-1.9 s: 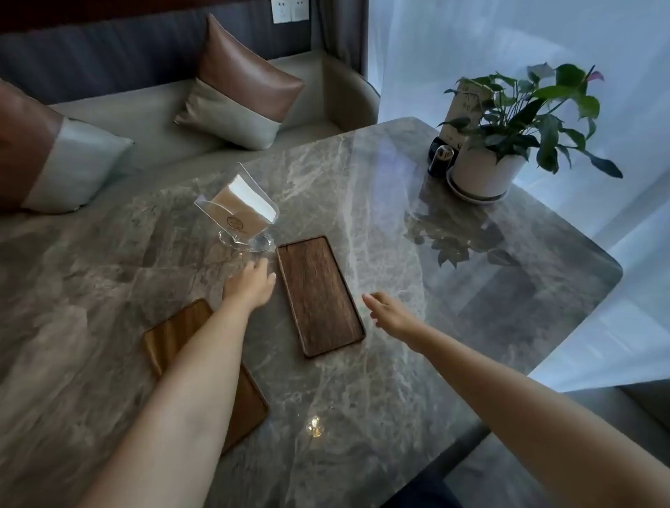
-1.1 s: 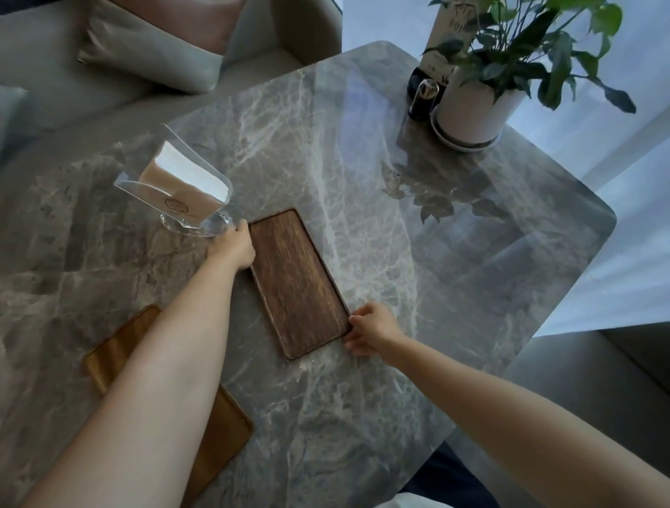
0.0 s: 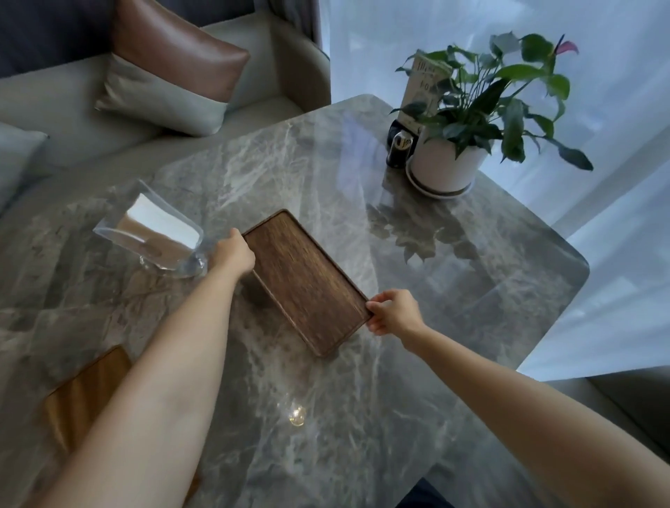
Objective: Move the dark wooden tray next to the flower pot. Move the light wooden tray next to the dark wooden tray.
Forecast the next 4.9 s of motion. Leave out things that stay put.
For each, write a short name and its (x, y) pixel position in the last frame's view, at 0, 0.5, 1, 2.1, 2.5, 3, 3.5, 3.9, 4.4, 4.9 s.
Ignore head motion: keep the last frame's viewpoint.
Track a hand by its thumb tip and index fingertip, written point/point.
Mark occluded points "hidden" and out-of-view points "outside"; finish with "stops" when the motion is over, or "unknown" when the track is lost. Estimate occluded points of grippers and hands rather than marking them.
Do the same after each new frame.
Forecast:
dark wooden tray: (307, 282) (373, 230) (401, 211) stops
light wooden tray: (115, 435) (115, 435) (115, 435) (115, 435) (115, 435) (115, 435) (115, 435) (136, 440) (136, 445) (151, 417)
left hand: (235, 253)/(231, 240) (305, 205)/(297, 195) (343, 189)/(336, 184) (343, 194)/(329, 171) (271, 251)/(252, 217) (75, 374)/(35, 339) (30, 422)/(8, 389) (53, 404)/(42, 384) (59, 400)/(45, 402) (57, 371)/(41, 377)
right hand: (368, 303)/(370, 309) (431, 244)/(429, 247) (452, 225)/(451, 227) (441, 213)/(451, 203) (357, 230)/(382, 191) (169, 346)/(187, 281) (119, 461)/(144, 392) (173, 478)/(201, 448) (204, 471)/(191, 484) (224, 428)/(222, 444)

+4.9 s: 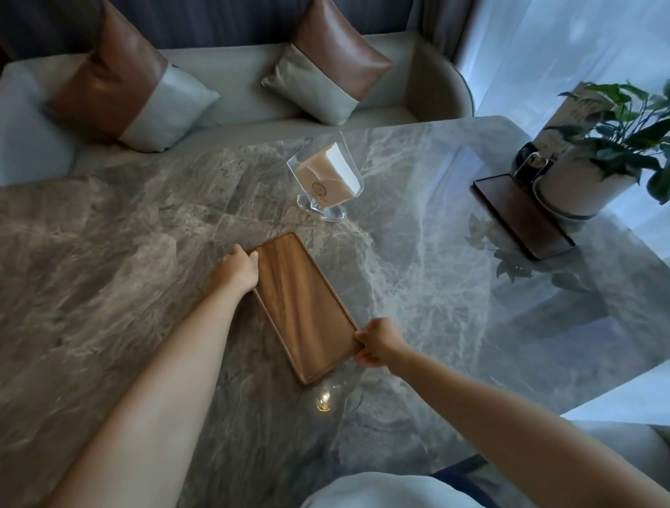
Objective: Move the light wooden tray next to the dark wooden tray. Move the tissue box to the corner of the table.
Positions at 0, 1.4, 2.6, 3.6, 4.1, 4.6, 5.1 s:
light wooden tray: (304, 307) (477, 232) (480, 228) stops
clear acrylic tissue box: (326, 178) (326, 178) (326, 178) (326, 178) (326, 179) (329, 182) (354, 214)
left hand: (250, 251)/(233, 254) (439, 187)/(419, 191) (443, 193)/(429, 187) (325, 157)/(310, 134) (307, 161)/(292, 147) (308, 167)/(286, 156) (339, 200)/(311, 184)
right hand: (358, 333)/(361, 340) (535, 262)/(528, 257) (535, 249)/(540, 251) (364, 174)/(381, 129) (335, 188)/(351, 147) (345, 193)/(353, 152) (377, 225)/(381, 181)

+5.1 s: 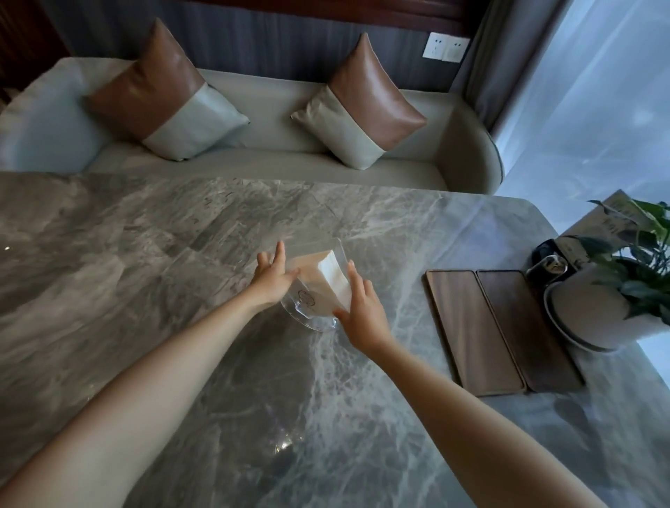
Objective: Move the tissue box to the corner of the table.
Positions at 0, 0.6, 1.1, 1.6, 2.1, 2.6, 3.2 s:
clear acrylic tissue box: (316, 285) (373, 349) (541, 366) outside outside outside outside
left hand: (301, 267)/(277, 240) (351, 335)/(334, 295) (523, 345)/(496, 290) outside outside outside outside
right hand: (333, 308)/(351, 258) (399, 383)/(410, 323) (575, 414)/(603, 346) outside outside outside outside

